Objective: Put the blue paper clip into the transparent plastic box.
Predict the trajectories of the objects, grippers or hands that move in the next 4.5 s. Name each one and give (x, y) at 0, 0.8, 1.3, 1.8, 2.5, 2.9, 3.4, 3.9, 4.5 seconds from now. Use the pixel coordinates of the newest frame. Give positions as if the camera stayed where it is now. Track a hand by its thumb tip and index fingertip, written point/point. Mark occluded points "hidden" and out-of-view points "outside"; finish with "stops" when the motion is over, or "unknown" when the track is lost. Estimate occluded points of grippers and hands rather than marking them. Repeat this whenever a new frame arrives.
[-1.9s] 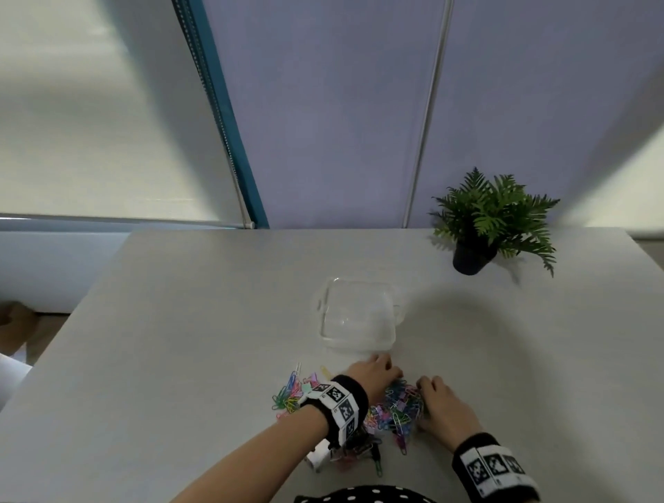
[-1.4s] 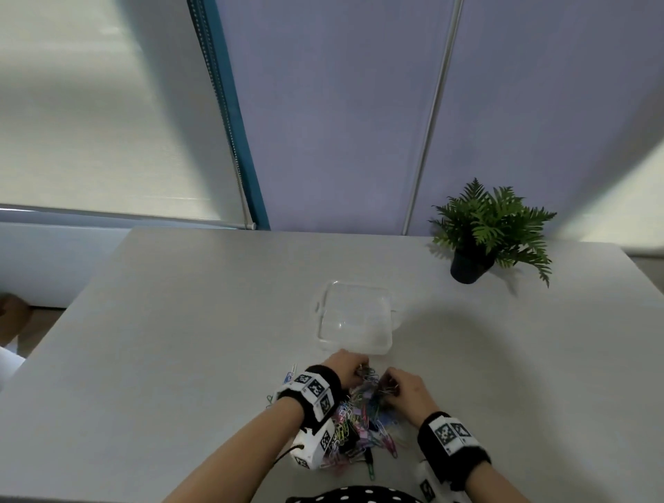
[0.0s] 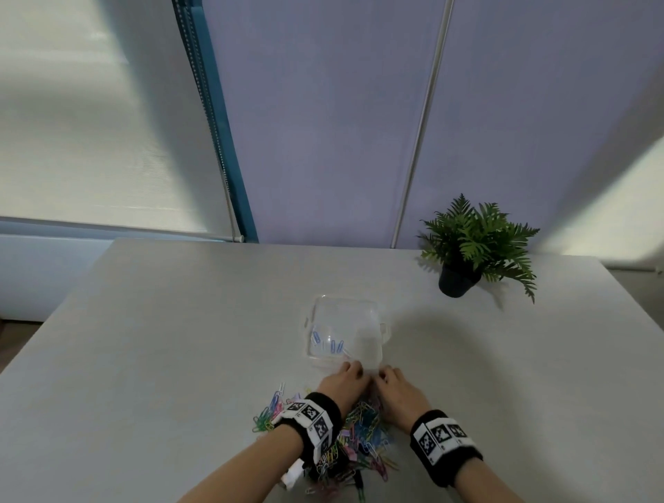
blue paper clip: hidden hidden hidden hidden hidden hidden (382, 407) (358, 341) hidden
left hand: (358, 388)/(363, 378) (336, 393)/(337, 389) (345, 384)/(347, 384) (333, 376)/(343, 376) (355, 398)/(359, 383) (338, 394)/(341, 390) (331, 382)/(333, 380) (333, 339)/(341, 339) (366, 397)/(365, 393)
right hand: (377, 397)/(371, 374) (385, 407)/(385, 401) (389, 429)/(386, 413) (394, 429)/(393, 422) (375, 389)/(372, 377) (372, 417)/(372, 404) (386, 406)/(386, 408) (367, 348)/(362, 347) (385, 415)/(385, 403)

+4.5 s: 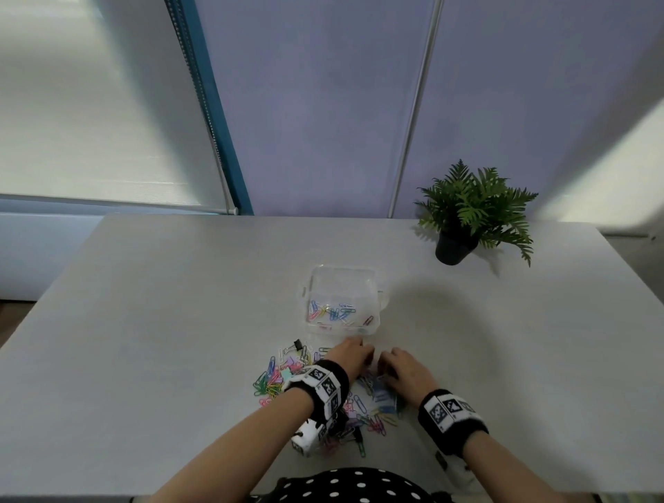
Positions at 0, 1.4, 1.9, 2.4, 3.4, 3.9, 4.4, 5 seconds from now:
left hand: (365, 361)/(364, 357) (368, 365)/(368, 346) (362, 357)/(362, 360) (353, 345)/(356, 342) (351, 354)/(350, 356) (353, 356)/(355, 353) (338, 306)/(343, 302) (375, 368)/(383, 356)
right hand: (383, 376)/(383, 366) (384, 364)/(382, 350) (384, 369)/(386, 365) (386, 359)/(390, 357) (393, 385)/(394, 364) (381, 378)/(381, 371) (373, 328)/(373, 324) (399, 382)/(402, 369)

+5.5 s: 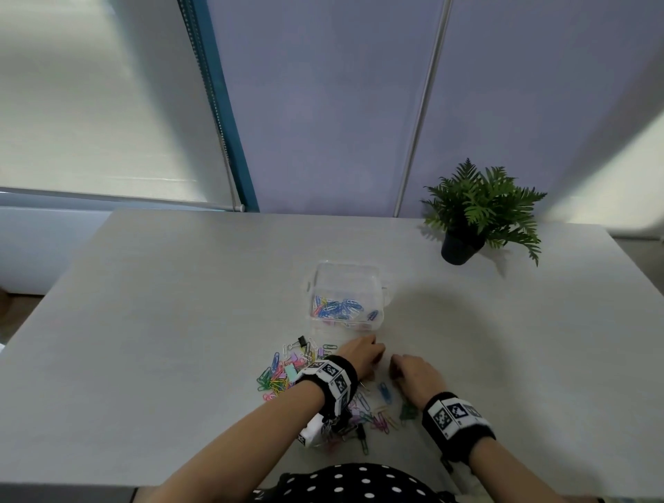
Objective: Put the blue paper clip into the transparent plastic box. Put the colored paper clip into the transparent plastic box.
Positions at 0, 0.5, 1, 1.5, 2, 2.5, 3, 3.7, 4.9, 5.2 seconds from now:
small bunch of colored paper clips: hidden hidden hidden hidden hidden (365, 338) (342, 306) hidden hidden hidden
small bunch of colored paper clips: hidden hidden hidden hidden hidden (392, 363) (366, 308) hidden hidden hidden
left hand: (371, 368)/(372, 355) (368, 357)/(366, 351) (343, 309)/(346, 317) (380, 374)/(385, 361) (381, 380)/(379, 371) (362, 349)/(363, 345) (344, 304)/(346, 305) (363, 343)/(372, 342) (395, 382)/(395, 377) (354, 316)/(364, 322)
right hand: (396, 374)/(394, 370) (388, 369)/(385, 365) (380, 341)/(374, 336) (394, 363)/(388, 352) (405, 419)/(403, 394) (396, 365)/(400, 360) (371, 309)/(373, 303) (414, 367)/(408, 357) (423, 420)/(421, 404) (405, 389)/(404, 385)

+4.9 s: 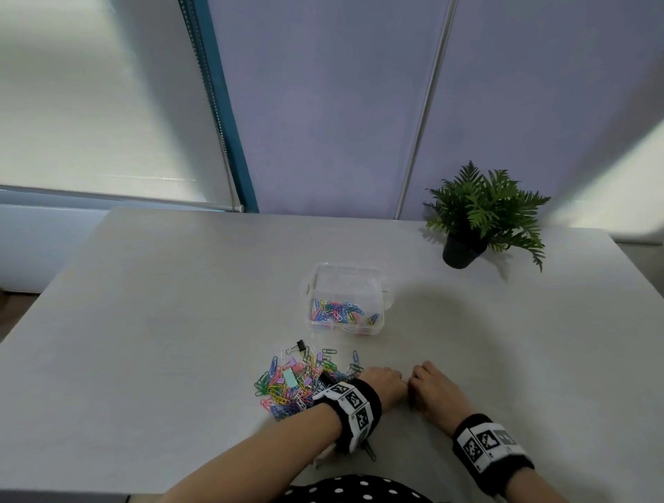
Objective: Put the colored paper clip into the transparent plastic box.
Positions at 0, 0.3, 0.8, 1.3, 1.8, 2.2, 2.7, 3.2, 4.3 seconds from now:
left hand: (395, 389)/(395, 382) (354, 320)/(364, 327) (339, 304)/(348, 293) (345, 349)/(351, 337) (337, 350)/(337, 349) (342, 357)/(345, 351) (336, 361)/(340, 352) (343, 350)/(349, 354) (337, 348)/(342, 338)
right hand: (423, 427)/(421, 411) (405, 396)/(404, 392) (363, 308)/(362, 301) (362, 370)/(350, 343) (353, 369)/(352, 362) (356, 370)/(355, 361) (362, 381)/(363, 374) (374, 365)/(373, 364) (365, 392)/(371, 373)

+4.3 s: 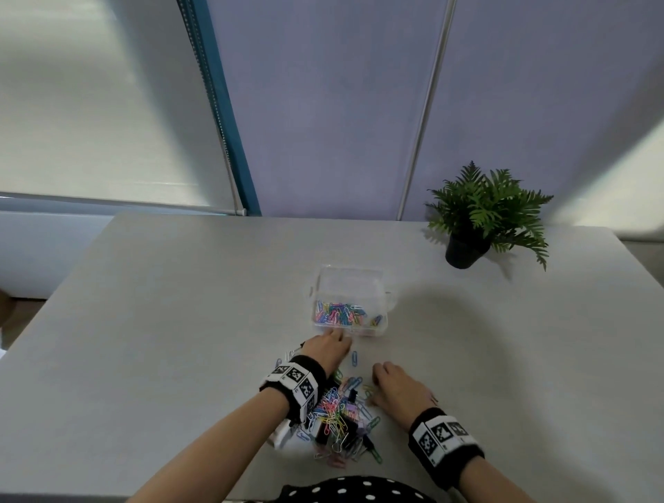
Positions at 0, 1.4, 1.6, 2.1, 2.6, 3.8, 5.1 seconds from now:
left hand: (341, 350)/(346, 339) (329, 306)/(332, 292) (329, 317)/(334, 298) (328, 395)/(341, 382) (333, 373)/(333, 365) (333, 340)/(338, 339) (336, 379)/(353, 351)
right hand: (369, 394)/(375, 375) (373, 327)/(371, 321) (366, 297)/(362, 294) (347, 396)/(342, 371) (362, 380)/(368, 377) (354, 392)/(352, 368) (369, 302)/(367, 292)

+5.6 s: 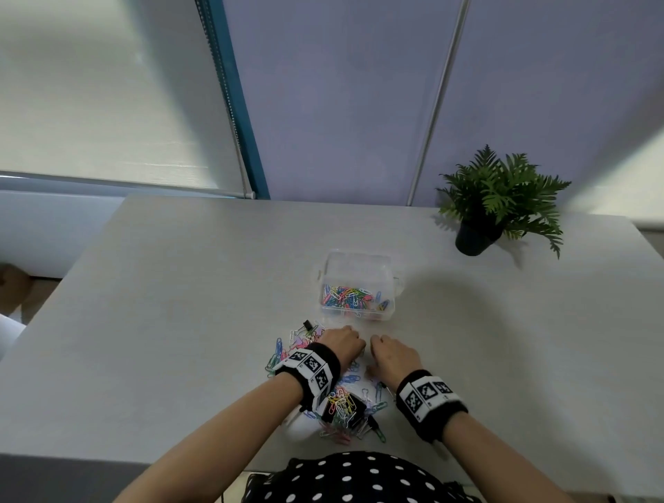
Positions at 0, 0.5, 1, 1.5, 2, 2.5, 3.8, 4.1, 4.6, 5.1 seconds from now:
left hand: (346, 350)/(354, 343) (347, 356)/(350, 347) (349, 339)/(353, 334) (343, 281)/(350, 279) (336, 287)/(348, 280) (318, 295)/(334, 293) (356, 350)/(363, 341) (351, 350)/(360, 340) (353, 301)/(362, 295) (355, 312)/(363, 312)
right hand: (370, 366)/(375, 346) (373, 362)/(370, 357) (388, 351)/(384, 348) (381, 299)/(374, 291) (377, 322)/(373, 313) (389, 296)/(386, 292) (384, 402)/(388, 394) (381, 379)/(382, 377) (390, 315)/(388, 312) (381, 331)/(380, 321)

